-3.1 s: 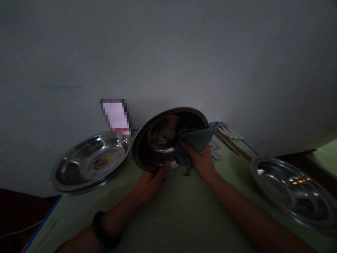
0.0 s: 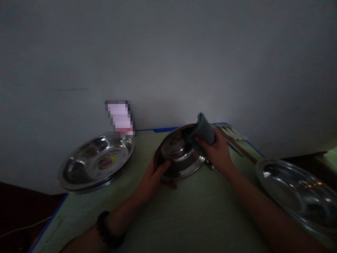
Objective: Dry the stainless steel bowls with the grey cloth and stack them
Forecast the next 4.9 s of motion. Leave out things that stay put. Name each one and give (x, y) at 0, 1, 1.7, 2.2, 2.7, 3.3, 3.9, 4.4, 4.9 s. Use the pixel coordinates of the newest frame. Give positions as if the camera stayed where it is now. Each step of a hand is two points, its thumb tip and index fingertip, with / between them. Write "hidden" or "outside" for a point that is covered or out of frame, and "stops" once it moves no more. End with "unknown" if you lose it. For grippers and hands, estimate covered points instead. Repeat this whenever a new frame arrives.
plain stainless steel bowl: (179, 152) (180, 144) (178, 141) (177, 143) (170, 145) (168, 146) (167, 152) (173, 158) (170, 169)
grey cloth: (202, 133) (204, 133) (209, 135) (196, 143) (178, 150) (168, 157) (162, 154) (174, 140) (177, 155)
left hand: (172, 159)/(172, 157) (179, 172)/(170, 153) (161, 152)/(166, 152) (158, 154)/(161, 150) (158, 154)/(164, 149) (153, 150)/(163, 146) (156, 154)/(159, 152) (152, 154)/(158, 149) (150, 153)/(159, 152)
right hand: (196, 137)/(200, 131) (200, 135)/(198, 133) (201, 141)/(199, 135) (205, 145)/(196, 131) (185, 154)/(179, 134) (165, 168)/(160, 149) (147, 152)/(145, 150) (164, 131)/(163, 139) (179, 142)/(175, 138)

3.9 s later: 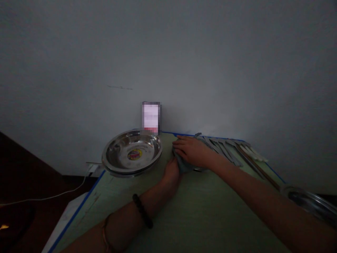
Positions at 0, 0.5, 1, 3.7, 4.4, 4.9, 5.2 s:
plain stainless steel bowl: (192, 155) (194, 162) (193, 172) (193, 130) (206, 138) (200, 129) (211, 142)
grey cloth: (187, 156) (196, 146) (203, 160) (211, 112) (219, 117) (235, 118) (220, 120)
left hand: (180, 154)/(184, 153) (175, 154)/(182, 151) (173, 153)/(181, 154) (171, 115)/(177, 124) (194, 119)/(188, 134) (164, 113)/(170, 111) (203, 117)/(197, 134)
right hand: (174, 151)/(170, 149) (188, 135)/(185, 143) (208, 148)/(201, 144) (212, 115)/(205, 104) (218, 110)/(211, 124) (230, 104)/(217, 115) (218, 115)/(213, 127)

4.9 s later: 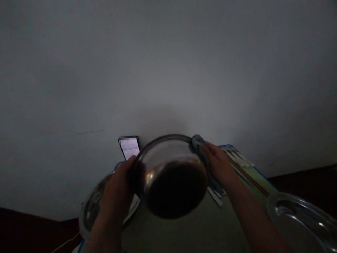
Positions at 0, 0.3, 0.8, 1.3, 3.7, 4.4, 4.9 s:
plain stainless steel bowl: (171, 176) (180, 196) (187, 203) (168, 158) (173, 156) (176, 184) (168, 154)
grey cloth: (202, 156) (187, 164) (193, 165) (201, 160) (201, 171) (183, 160) (170, 162)
left hand: (135, 162)/(140, 160) (170, 165)/(168, 183) (173, 169)/(172, 188) (142, 156)/(148, 150) unknown
right hand: (194, 144)/(187, 152) (182, 163)/(183, 171) (187, 159)/(186, 166) (201, 139)/(192, 139) (202, 147)/(191, 146) (184, 167)/(179, 148) (172, 177)/(177, 151)

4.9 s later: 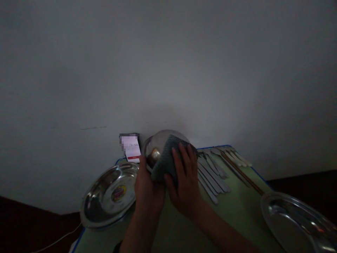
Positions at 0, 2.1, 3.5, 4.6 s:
plain stainless steel bowl: (167, 152) (174, 165) (172, 181) (172, 178)
grey cloth: (170, 159) (204, 143) (173, 154) (192, 147)
left hand: (146, 156)/(157, 149) (151, 146)/(161, 161) (171, 159)/(175, 177) (146, 150)/(149, 164)
right hand: (170, 173)/(176, 149) (186, 169)/(188, 139) (174, 173)/(167, 153) (192, 145)/(184, 150)

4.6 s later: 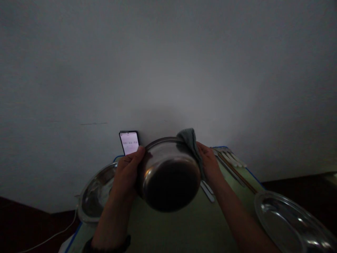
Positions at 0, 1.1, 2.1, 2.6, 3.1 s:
plain stainless steel bowl: (171, 174) (168, 156) (177, 150) (165, 153) (144, 150)
grey cloth: (191, 145) (195, 151) (194, 156) (193, 159) (182, 195)
left hand: (146, 146)/(149, 161) (139, 146)/(146, 149) (155, 154)/(155, 150) (136, 150)/(148, 154) (117, 141)/(129, 148)
right hand: (191, 144)/(183, 149) (195, 150)/(186, 151) unknown

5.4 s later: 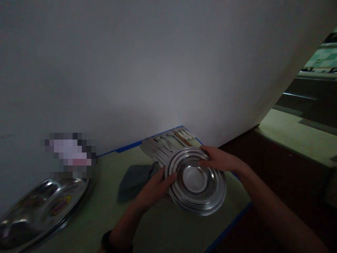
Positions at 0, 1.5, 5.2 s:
plain stainless steel bowl: (195, 179) (162, 175) (162, 175)
grey cloth: (137, 181) (132, 195) (125, 142)
steel bowl with yellow sticker: (42, 212) hidden (120, 171)
right hand: (200, 163)/(197, 157) (125, 193)/(128, 184) (129, 148)/(130, 133)

